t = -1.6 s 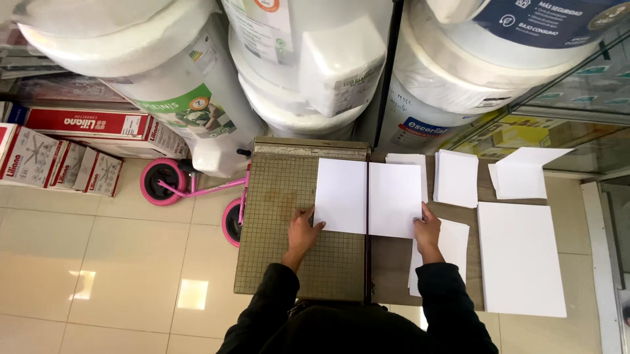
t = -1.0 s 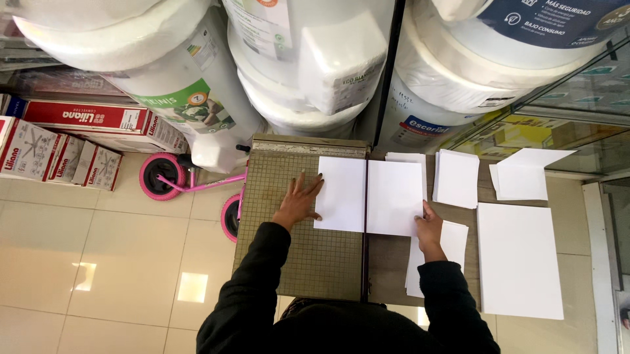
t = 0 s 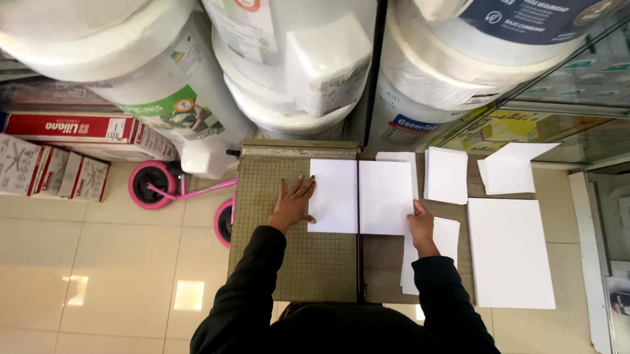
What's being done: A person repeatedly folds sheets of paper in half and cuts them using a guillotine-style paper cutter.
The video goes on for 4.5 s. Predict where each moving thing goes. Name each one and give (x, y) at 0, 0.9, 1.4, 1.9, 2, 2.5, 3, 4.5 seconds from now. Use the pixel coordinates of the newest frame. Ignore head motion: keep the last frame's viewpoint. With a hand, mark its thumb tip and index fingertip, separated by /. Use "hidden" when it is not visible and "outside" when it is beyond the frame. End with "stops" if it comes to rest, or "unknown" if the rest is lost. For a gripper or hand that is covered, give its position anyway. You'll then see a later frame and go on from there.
black paper cutter blade arm: (375, 69) (387, 98) (360, 256) (371, 271) (372, 268) (355, 70) (351, 86) (351, 86)
white paper sheet: (360, 197) (353, 200) (350, 204) (355, 206) (350, 204) (338, 196) (340, 194) (418, 246)
left hand: (314, 223)/(316, 185) (315, 223)/(315, 183) (311, 226)/(311, 188) (311, 228)/(314, 190) (311, 225)/(313, 188) (308, 219)/(308, 180) (313, 221)/(315, 182) (393, 232)/(382, 228)
right hand: (408, 214)/(416, 198) (388, 70)/(403, 49) outside/(364, 335) outside/(374, 344) (363, 346)/(374, 334) (334, 24)/outside (355, 191)/(363, 188) (432, 259)/(445, 254)

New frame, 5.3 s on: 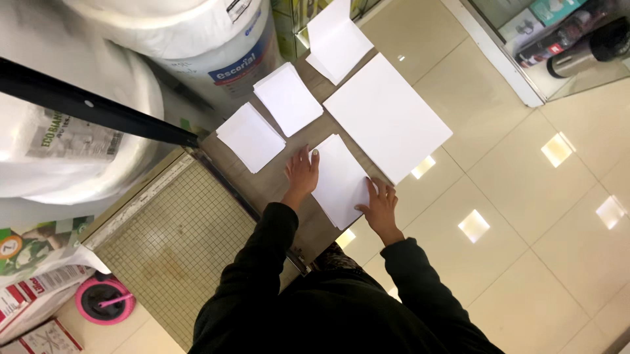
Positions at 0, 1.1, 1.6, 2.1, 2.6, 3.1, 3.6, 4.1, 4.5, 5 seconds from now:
left hand: (316, 151)/(307, 146) (324, 152)/(317, 146) (320, 158)/(311, 149) (359, 163)/(346, 155) (388, 143)/(365, 139) (388, 142)/(381, 144) (391, 140)/(385, 143) (396, 135)/(389, 136) (392, 136)/(386, 136) (390, 137)/(386, 136)
right hand: (356, 208)/(367, 178) (389, 189)/(368, 188) (377, 192)/(404, 188) (373, 154)/(392, 119) (413, 132)/(425, 111) (421, 137)/(423, 121) (430, 138)/(429, 128) (417, 154)/(414, 147) (417, 150)/(418, 132) (424, 144)/(429, 120)

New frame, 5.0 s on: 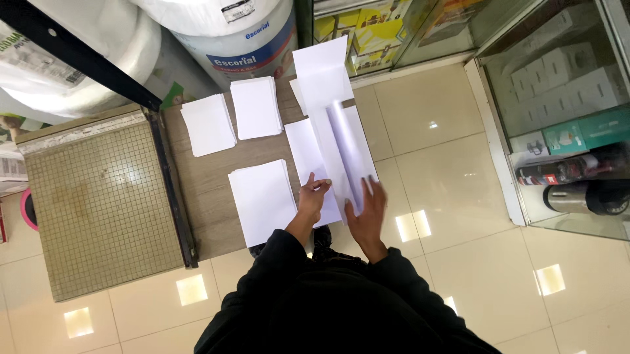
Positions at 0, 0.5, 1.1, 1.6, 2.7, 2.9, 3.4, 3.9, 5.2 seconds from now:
white paper sheet: (330, 157) (321, 159) (354, 156) (351, 168) (132, 214) (97, 247) (93, 211) (145, 165) (154, 159)
left hand: (330, 181)/(329, 178) (324, 182)/(328, 179) (314, 174)/(312, 166) (311, 180)/(308, 169) (74, 248)/(60, 239) (40, 272)/(30, 258) (56, 235)/(45, 223) (106, 181)/(107, 174) (122, 183)/(113, 165)
right hand: (345, 199)/(357, 180) (333, 176)/(351, 156) (373, 179)/(387, 164) (370, 184)/(378, 167) (200, 204)/(200, 181) (159, 215)/(170, 194) (184, 195)/(196, 187) (212, 165)/(218, 150) (224, 157)/(229, 141)

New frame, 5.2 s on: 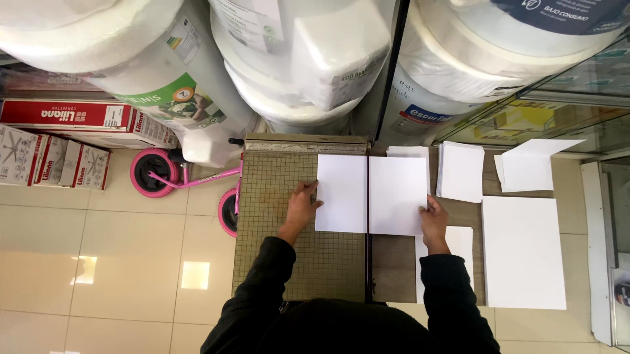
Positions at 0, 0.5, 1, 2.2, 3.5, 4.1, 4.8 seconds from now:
black paper cutter blade arm: (392, 69) (392, 69) (392, 69) (372, 269) (381, 72) stops
white paper sheet: (371, 194) (371, 194) (367, 195) (363, 204) (347, 200) (376, 206) (394, 199)
left hand: (321, 202)/(317, 182) (323, 208)/(323, 181) (320, 215)/(318, 179) (322, 223)/(317, 188) (320, 216)/(318, 185) (350, 225)/(349, 204) (392, 238)/(388, 218)
right hand: (419, 208)/(426, 194) (419, 207)/(425, 194) (429, 68)/(439, 59) outside (391, 103)/(411, 77) (389, 221)/(393, 219) (403, 219)/(416, 217)

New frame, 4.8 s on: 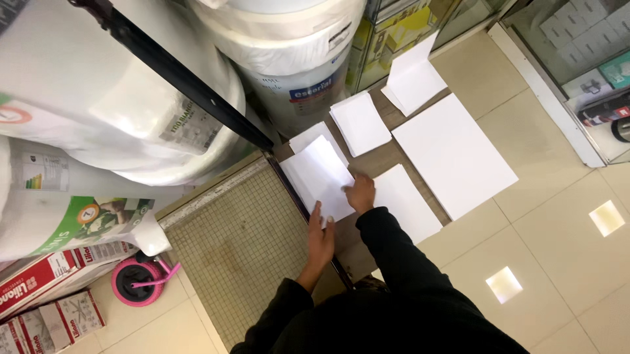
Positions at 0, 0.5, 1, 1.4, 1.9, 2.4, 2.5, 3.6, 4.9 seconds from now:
white paper sheet: (325, 177) (393, 200) (394, 208) (399, 205) (399, 205) (399, 205) (399, 205) hidden hidden
white half sheet of paper: (298, 185) (313, 193) (313, 191) (315, 192) (313, 194) (331, 168) (359, 172) (394, 212) (384, 209)
left hand: (330, 218)/(319, 201) (347, 217)/(331, 203) (351, 217)/(339, 192) (354, 228)/(339, 202) (372, 256)/(367, 237) (370, 266)/(365, 236) (370, 263)/(370, 234) (369, 196)/(357, 187) (518, 270)/(569, 251)
right hand: (343, 188)/(353, 179) (409, 210)/(420, 193) (416, 218)/(430, 203) (371, 203)/(379, 189) (322, 200)/(341, 182) (353, 168)/(361, 160) (385, 176)/(394, 166) (419, 241)/(418, 203) (410, 197)/(401, 177)

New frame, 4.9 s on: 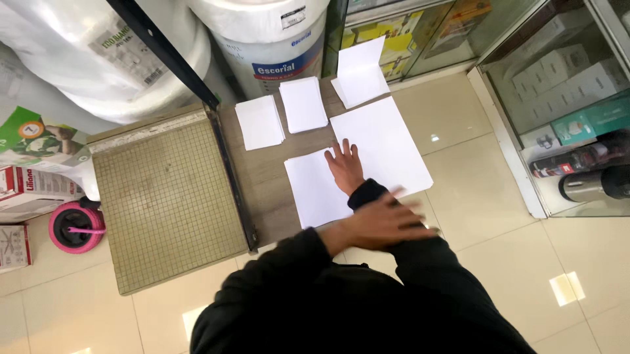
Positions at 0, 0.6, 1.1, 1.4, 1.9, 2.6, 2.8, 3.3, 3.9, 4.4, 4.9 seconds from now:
left hand: (397, 247)/(432, 228) (391, 234)/(396, 213) (397, 173)/(390, 180) (426, 175)/(416, 176) (437, 176)/(430, 179) (450, 150)/(441, 149) (442, 151)/(436, 146) (454, 171)/(448, 169) (384, 189)/(365, 167) (393, 164)/(387, 161) (398, 168)/(391, 170)
right hand: (332, 175)/(327, 154) (343, 161)/(342, 154) (356, 153)/(355, 146) (376, 144)/(376, 139) (408, 112)/(405, 115) (403, 120)/(393, 115) (411, 115)/(400, 112) (440, 80)/(435, 75) (409, 185)/(418, 154) (411, 181)/(417, 160) (413, 185)/(430, 169)

